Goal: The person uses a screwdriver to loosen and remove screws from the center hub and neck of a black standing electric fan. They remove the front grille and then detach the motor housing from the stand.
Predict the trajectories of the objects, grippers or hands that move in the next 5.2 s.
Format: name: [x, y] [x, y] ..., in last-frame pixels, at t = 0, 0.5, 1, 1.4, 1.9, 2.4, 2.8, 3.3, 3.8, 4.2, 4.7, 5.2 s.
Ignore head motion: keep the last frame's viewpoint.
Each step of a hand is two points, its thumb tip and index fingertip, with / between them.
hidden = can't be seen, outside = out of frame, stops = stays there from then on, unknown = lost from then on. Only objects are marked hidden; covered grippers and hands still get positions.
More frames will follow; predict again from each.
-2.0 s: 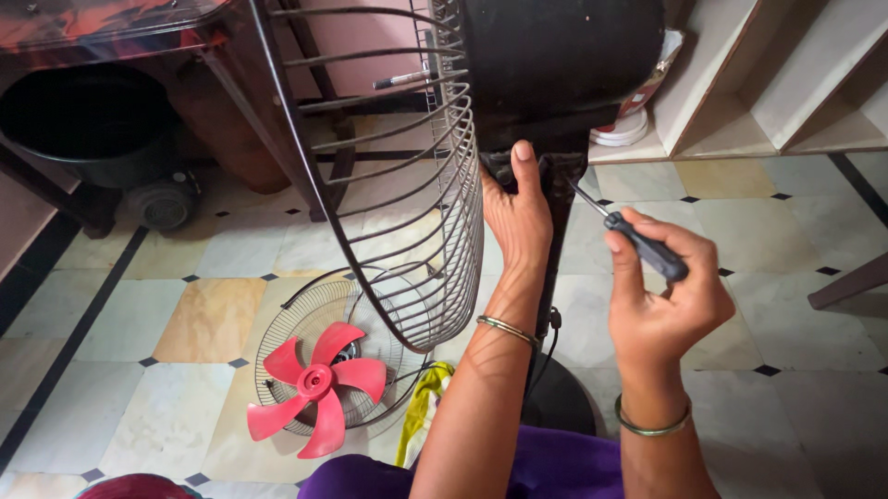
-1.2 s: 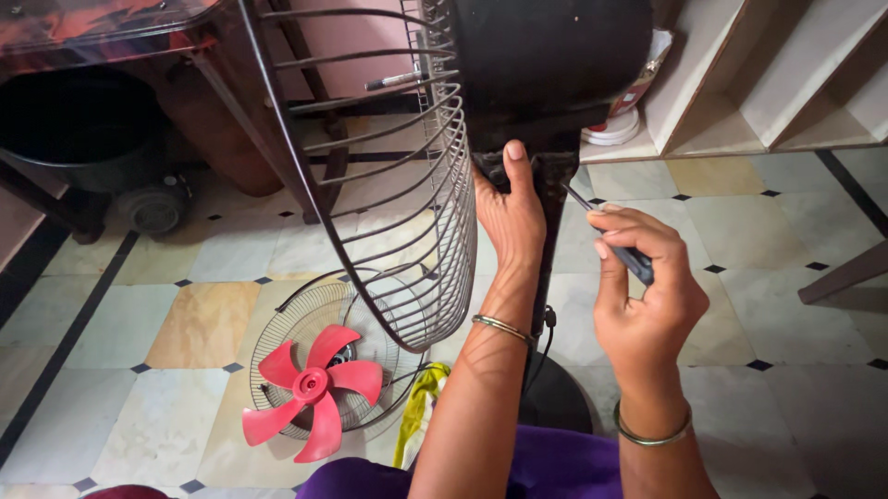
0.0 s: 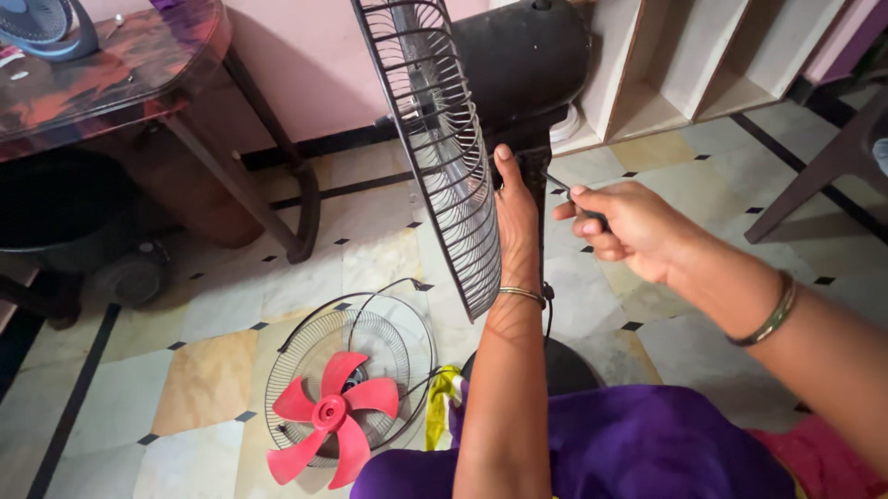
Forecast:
black-handled screwdriver: [581, 205] [557, 196] [553, 200] [549, 205] [565, 203] [577, 216] [571, 216] [569, 204] [569, 205] [570, 206] [584, 210] [570, 211]
black pedestal fan with rear grille: [499, 132] [505, 134] [503, 142] [500, 149] [519, 142] [501, 145] [507, 146] [508, 143] stops
left hand: [502, 149]/[499, 160] [507, 150]/[493, 152] [514, 169]/[522, 177] [576, 395]/[575, 399] [438, 126]/[415, 90] [421, 121]/[405, 123] [420, 118]/[408, 121] [435, 112]/[405, 126] stops
right hand: [576, 192]/[562, 220] [583, 224]/[590, 200] [579, 227]/[581, 201] [574, 231]/[578, 202] [589, 236]/[593, 214] [581, 222]/[583, 223] [568, 222]/[566, 218] [563, 209]/[564, 202] [572, 222]/[571, 211] [570, 217]/[565, 218] [578, 218]/[568, 222] [566, 211]/[561, 209]

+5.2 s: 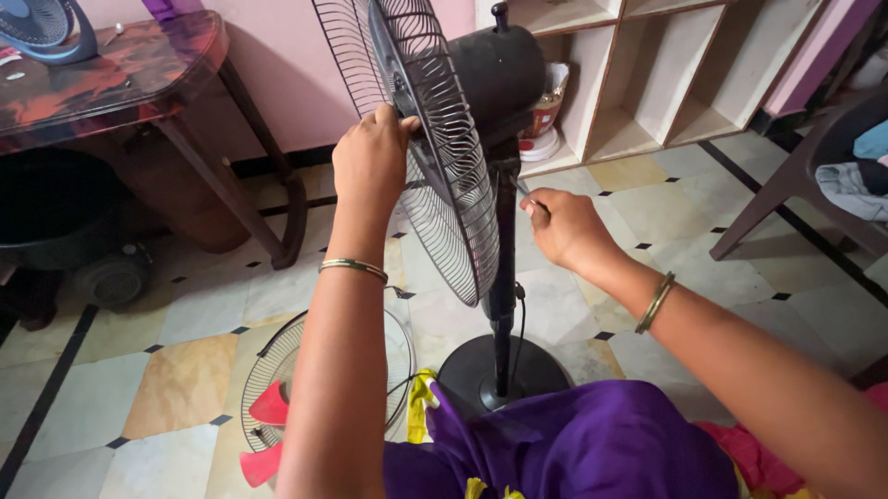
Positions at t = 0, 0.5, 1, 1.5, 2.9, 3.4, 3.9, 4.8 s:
right hand: [530, 205]/[527, 203] [550, 218]/[547, 200] [528, 199]/[515, 211] [554, 214]/[545, 197] [543, 223]/[534, 206] [545, 224]/[535, 206] [536, 216]/[544, 210] [533, 200]/[533, 205]

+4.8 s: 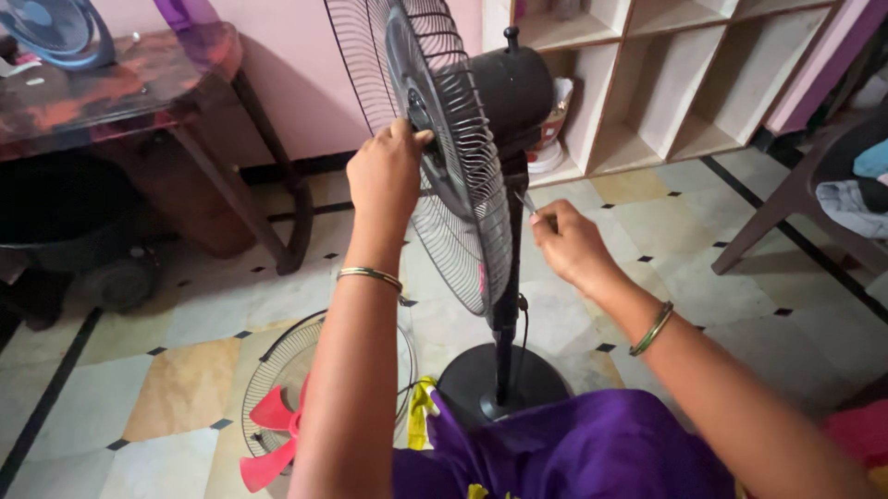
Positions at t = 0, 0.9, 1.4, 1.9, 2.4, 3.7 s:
black-handled screwdriver: [538, 215] [553, 215] [552, 213] [548, 207] [543, 207] [536, 196]
left hand: [428, 133]/[403, 144] [408, 141]/[400, 145] [420, 139]/[403, 144] [421, 131]/[400, 141] [419, 132]/[400, 139] [424, 126]/[398, 139]
right hand: [539, 214]/[539, 218] [568, 233]/[545, 210] [565, 232]/[544, 208] [555, 224]/[540, 202] [557, 225]/[540, 202] [530, 197]/[533, 192]

